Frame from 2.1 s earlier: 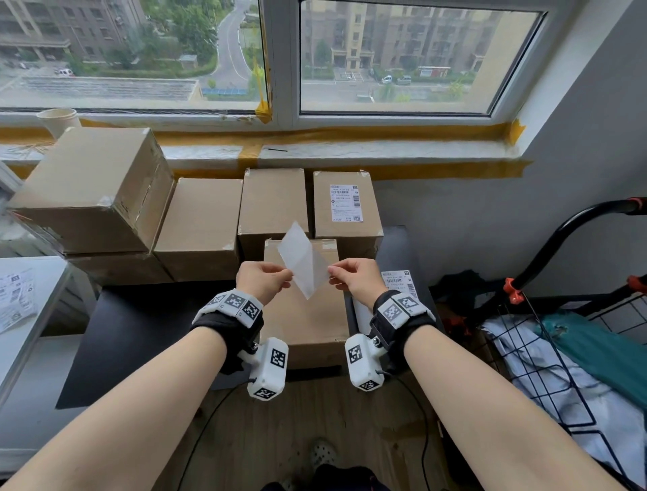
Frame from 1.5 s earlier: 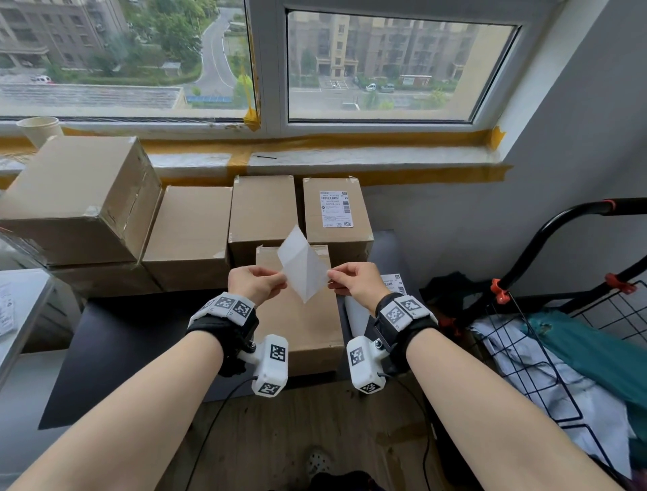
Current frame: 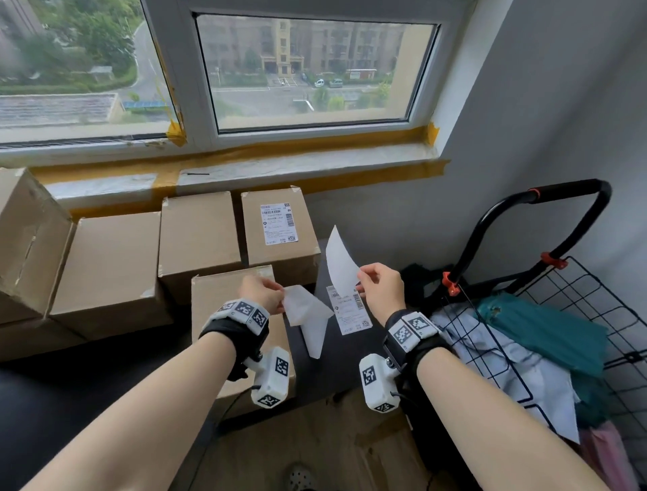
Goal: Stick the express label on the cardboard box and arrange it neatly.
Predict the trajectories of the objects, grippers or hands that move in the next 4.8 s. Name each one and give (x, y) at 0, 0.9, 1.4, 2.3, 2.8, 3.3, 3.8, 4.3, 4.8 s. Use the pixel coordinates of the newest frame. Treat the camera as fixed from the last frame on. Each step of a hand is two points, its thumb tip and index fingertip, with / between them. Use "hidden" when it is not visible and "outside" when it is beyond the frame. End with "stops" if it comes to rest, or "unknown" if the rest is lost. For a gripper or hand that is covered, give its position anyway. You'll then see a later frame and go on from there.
white printed shipping label: (341, 263) (271, 287) (237, 279) (228, 316) (236, 324) stops
left hand: (283, 295)/(285, 294) (270, 267)/(260, 274) (222, 285)/(221, 288) (208, 320)/(203, 324) (219, 328)/(213, 332) (221, 328)/(218, 333) (222, 330)/(213, 337) (227, 348)/(218, 313) (225, 368)/(224, 330)
right hand: (361, 272)/(357, 274) (280, 283)/(278, 282) (234, 307)/(247, 286) (244, 310)/(248, 316) (245, 316)/(250, 322) (252, 316)/(257, 319) (249, 317)/(261, 319) (232, 326)/(240, 292) (232, 367)/(235, 329)

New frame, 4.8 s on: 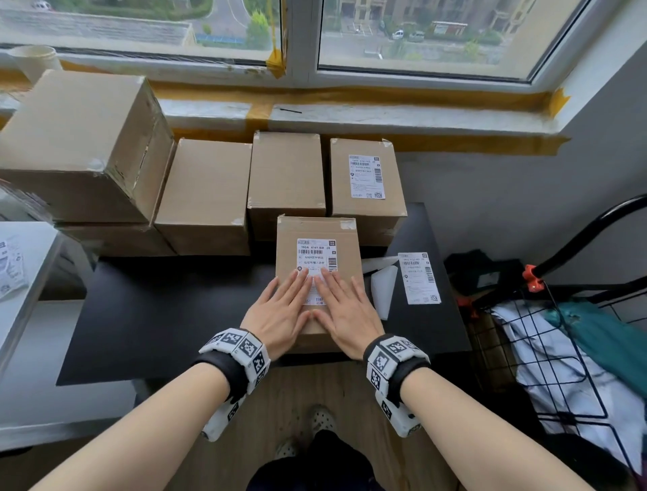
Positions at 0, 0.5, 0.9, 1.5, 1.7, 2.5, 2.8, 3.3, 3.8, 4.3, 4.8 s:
small cardboard box: (317, 281) (317, 281) (317, 281) (318, 283) (321, 282) (375, 176) (400, 167) (393, 155) (392, 150) (402, 154) (406, 152)
white printed shipping label: (316, 269) (316, 269) (316, 269) (316, 269) (321, 272) (386, 144) (412, 131) (406, 121) (402, 116) (408, 125) (408, 127)
left hand: (313, 308)/(308, 272) (314, 267)/(306, 237) (311, 304)/(308, 275) (285, 323)/(286, 294) (287, 327)/(287, 295) (351, 199)/(339, 170) (392, 167)/(375, 158) (387, 147)/(375, 139) (383, 140)/(373, 127) (375, 161)/(375, 137) (341, 185)/(343, 168)
right hand: (315, 308)/(316, 274) (320, 257)/(326, 231) (316, 291)/(320, 260) (342, 300)/(362, 281) (348, 304)/(357, 284) (426, 204)/(437, 176) (451, 175)/(455, 151) (444, 155)/(448, 138) (436, 145)/(442, 131) (410, 155)/(412, 138) (384, 164)/(387, 150)

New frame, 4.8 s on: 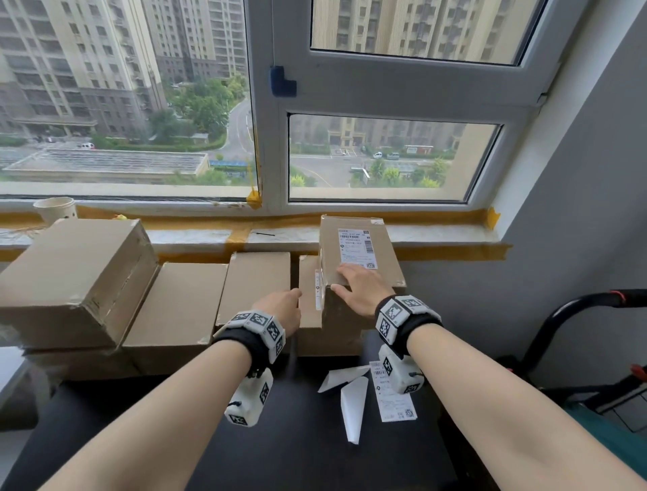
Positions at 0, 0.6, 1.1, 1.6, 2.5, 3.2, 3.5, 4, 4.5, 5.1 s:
small cardboard box: (255, 288) (255, 288) (255, 288) (257, 294) (259, 306) (260, 315) (259, 338) (260, 400) (269, 415) (267, 417)
left hand: (296, 304)/(300, 287) (230, 345)/(233, 337) (225, 333)/(228, 323) (226, 321)/(231, 310) (210, 339)/(213, 327) (224, 359)/(220, 345) (224, 369)/(219, 374) (212, 445)/(214, 419) (233, 450)/(240, 410) (375, 414)/(376, 402)
right hand: (332, 284)/(337, 270) (281, 325)/(292, 320) (270, 317)/(282, 306) (271, 317)/(291, 303) (272, 336)/(296, 314) (277, 341)/(299, 317) (280, 363)/(298, 336) (280, 452)/(303, 399) (305, 455)/(319, 413) (399, 418)/(400, 406)

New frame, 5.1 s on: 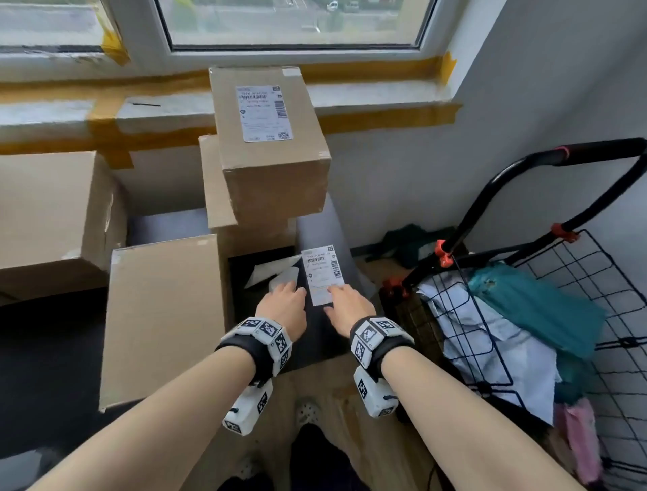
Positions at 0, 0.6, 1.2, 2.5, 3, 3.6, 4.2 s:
white printed shipping label: (323, 274) (325, 274) (332, 275) (193, 287) (182, 273) (161, 271) (147, 283)
left hand: (300, 303)/(303, 291) (315, 316)/(316, 287) (320, 316)/(321, 288) (161, 328)/(170, 309) (164, 330)/(169, 321) (151, 309)/(163, 306) (146, 310)/(151, 315)
right hand: (326, 303)/(329, 291) (334, 284)/(342, 273) (351, 282)/(359, 277) (216, 313)/(217, 312) (204, 299)/(207, 297) (191, 276)/(205, 270) (145, 301)/(147, 298)

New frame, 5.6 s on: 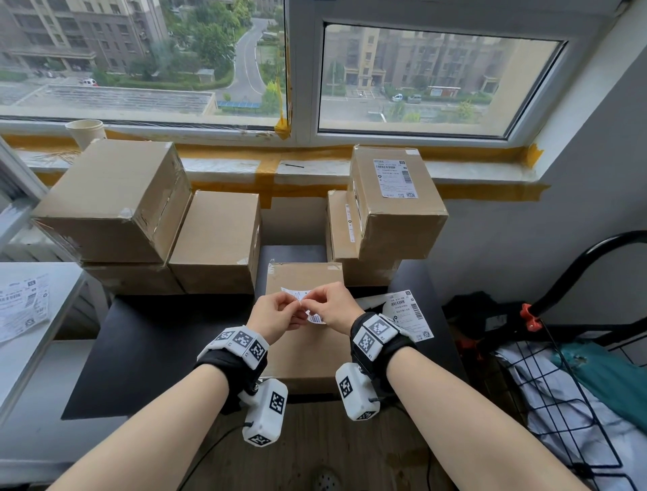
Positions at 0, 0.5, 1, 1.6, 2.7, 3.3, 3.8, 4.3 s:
white printed shipping label: (306, 305) (304, 303) (302, 299) (324, 321) (349, 251) (365, 252) (399, 274) (379, 270)
translucent label backing sheet: hidden hidden hidden (302, 296) (256, 294) (371, 332) (379, 313) (371, 315)
left hand: (298, 303)/(303, 309) (298, 302)/(306, 309) (293, 304)/(299, 310) (291, 296)/(296, 302) (229, 299)/(235, 293) (343, 330)/(352, 330) (380, 325)/(380, 323) (360, 300)/(369, 291)
right hand: (303, 299)/(300, 305) (303, 300)/(300, 308) (302, 301)/(300, 306) (311, 292)/(310, 298) (366, 258)/(360, 259) (379, 278)/(378, 270) (409, 286)/(404, 279) (396, 280)/(392, 271)

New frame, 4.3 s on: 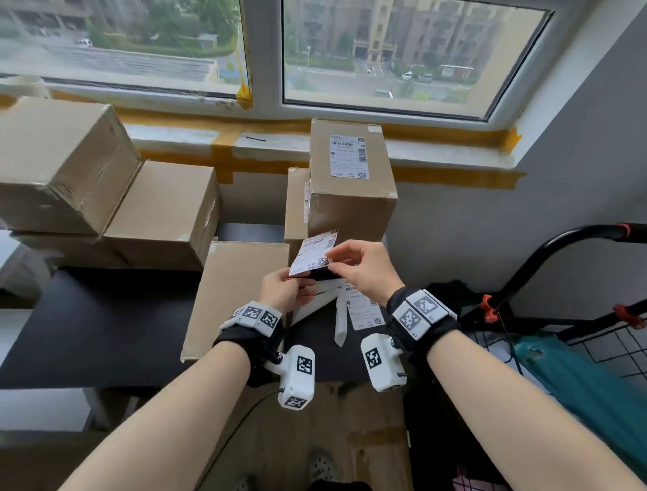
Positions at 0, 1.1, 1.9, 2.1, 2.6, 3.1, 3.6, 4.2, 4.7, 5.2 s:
white printed shipping label: (313, 253) (234, 290) (231, 294) (233, 295) (231, 297) (233, 297) (234, 296) (234, 296) (234, 296) (238, 289)
left hand: (297, 284)/(308, 274) (219, 293)/(219, 295) (213, 300)/(214, 302) (214, 301)/(215, 303) (215, 303)/(209, 304) (219, 281)/(217, 264) (223, 303)/(231, 270) (222, 342)/(225, 321) (216, 319)/(195, 295) (203, 306)/(211, 288)
right hand: (330, 265)/(327, 256) (258, 299)/(258, 307) (251, 310)/(253, 322) (253, 310)/(258, 320) (251, 313)/(255, 323) (250, 280)/(260, 273) (245, 292)/(261, 264) (231, 340)/(241, 303) (259, 322)/(291, 297) (266, 307)/(280, 293)

